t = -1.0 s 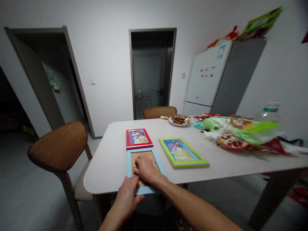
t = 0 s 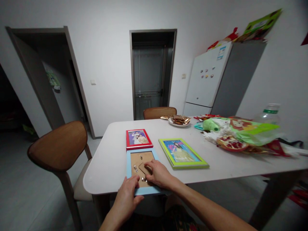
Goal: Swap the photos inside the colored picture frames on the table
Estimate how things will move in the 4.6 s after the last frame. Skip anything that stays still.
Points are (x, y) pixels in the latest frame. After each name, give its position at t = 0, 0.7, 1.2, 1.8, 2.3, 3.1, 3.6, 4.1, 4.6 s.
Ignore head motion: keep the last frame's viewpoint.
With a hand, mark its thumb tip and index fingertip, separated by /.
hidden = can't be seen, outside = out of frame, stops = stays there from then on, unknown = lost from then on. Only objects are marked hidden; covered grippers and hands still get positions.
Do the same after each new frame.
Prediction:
brown backing board with stand: (145, 169) (136, 164) (112, 173) (108, 174) stops
pink portrait photo with cream paper back: hidden hidden (148, 170) (148, 165) (132, 164) (128, 171) (122, 160) (151, 163) (151, 167)
left hand: (141, 197)/(142, 180) (128, 170)/(127, 163) (103, 178)/(102, 171) (162, 194)/(157, 171) (129, 174)/(127, 160) (125, 191)/(128, 175) (120, 169)/(122, 160) (132, 172)/(128, 162) (145, 194)/(142, 177)
right hand: (147, 175)/(145, 166) (144, 165)/(141, 157) (162, 167)/(160, 157) (157, 159)/(158, 146) (157, 161)/(158, 149) (156, 168)/(154, 160) (137, 163)/(135, 154) (156, 157)/(151, 153) (158, 158)/(153, 156)

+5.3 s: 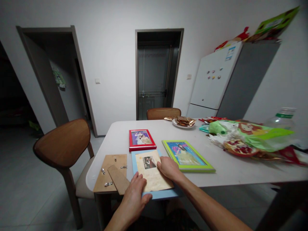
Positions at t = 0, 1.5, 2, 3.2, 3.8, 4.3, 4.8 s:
brown backing board with stand: (112, 172) (109, 174) (109, 174) (148, 172) stops
left hand: (149, 195)/(149, 183) (128, 201)/(126, 178) (106, 191)/(105, 176) (150, 193)/(147, 186) (151, 202)/(147, 189) (151, 203)/(147, 184) (151, 202)/(148, 186)
right hand: (159, 162)/(161, 162) (143, 168)/(141, 164) (118, 189)/(115, 176) (164, 186)/(157, 177) (158, 168)/(158, 167) (162, 168)/(160, 169) (156, 177)/(152, 176)

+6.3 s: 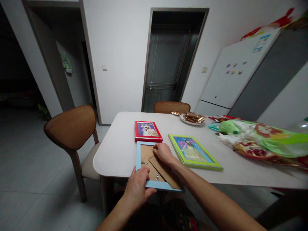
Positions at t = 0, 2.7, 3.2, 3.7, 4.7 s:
light blue picture frame: (156, 165) (211, 137) (202, 145) (198, 139) (193, 140)
pink portrait photo with cream paper back: hidden (201, 135) (198, 145) (197, 139) (192, 139)
right hand: (153, 148)/(153, 149) (217, 143)/(213, 141) (215, 148)/(209, 142) (210, 144)/(207, 139) (150, 147)/(148, 142)

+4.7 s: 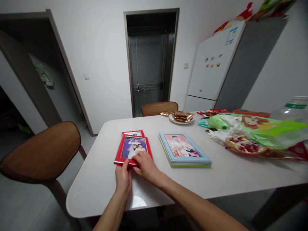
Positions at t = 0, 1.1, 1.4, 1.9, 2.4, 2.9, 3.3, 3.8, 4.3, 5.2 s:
red picture frame: (134, 149) (140, 173) (140, 166) stops
brown backing board with stand: hidden (140, 172) (140, 166) (140, 165) (140, 165) (140, 165) (140, 165) (140, 165) (139, 164) (103, 168)
purple wedding photo with cream paper back: (134, 148) hidden hidden hidden hidden hidden hidden hidden hidden (141, 165)
left hand: (128, 157)/(127, 152) (155, 197)/(160, 192) (154, 188)/(159, 183) (136, 191)/(132, 184) (136, 192)/(131, 186) (136, 192)/(131, 186) (136, 191)/(130, 186) (135, 192)/(130, 186) (135, 190)/(131, 186) (95, 174)/(92, 167)
right hand: (134, 167)/(132, 161) (154, 168)/(151, 159) (153, 161)/(149, 155) (149, 156)/(148, 156) (127, 163)/(128, 164) (139, 171)/(133, 170) (138, 176)/(135, 176) (135, 151)/(135, 150) (139, 170)/(140, 164) (152, 160)/(153, 154)

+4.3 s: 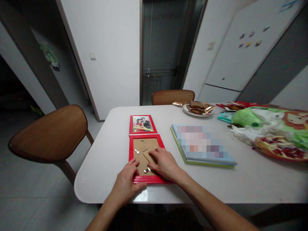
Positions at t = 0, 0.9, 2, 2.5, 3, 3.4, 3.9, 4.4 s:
brown backing board with stand: (149, 157) (111, 158) (107, 162) stops
purple wedding photo with cream paper back: hidden (151, 157) (138, 142) (129, 158) (129, 158) (130, 147) (157, 156) (155, 156)
left hand: (145, 184)/(140, 178) (102, 163)/(99, 155) (136, 158)/(136, 141) (113, 170)/(113, 160) (133, 178)/(134, 160) (125, 155)/(126, 148) (140, 167)/(137, 154) (144, 175)/(146, 164)
right hand: (150, 163)/(150, 156) (164, 154)/(165, 147) (166, 149)/(166, 136) (168, 154)/(166, 148) (140, 154)/(139, 141) (143, 143)/(144, 136) (166, 148)/(159, 141) (162, 146)/(158, 142)

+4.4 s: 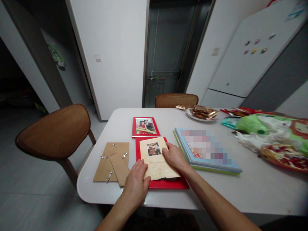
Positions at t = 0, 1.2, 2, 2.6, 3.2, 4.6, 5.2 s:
brown backing board with stand: (113, 161) (113, 161) (155, 159) stops
left hand: (147, 177)/(149, 166) (109, 180)/(106, 165) (149, 174)/(148, 165) (155, 190)/(152, 179) (153, 186)/(150, 178) (152, 186)/(150, 176) (153, 187)/(151, 178)
right hand: (165, 148)/(161, 145) (119, 175)/(118, 158) (167, 172)/(159, 163) (164, 168)/(159, 162) (165, 155)/(162, 154) (148, 157)/(145, 155) (143, 151)/(143, 153)

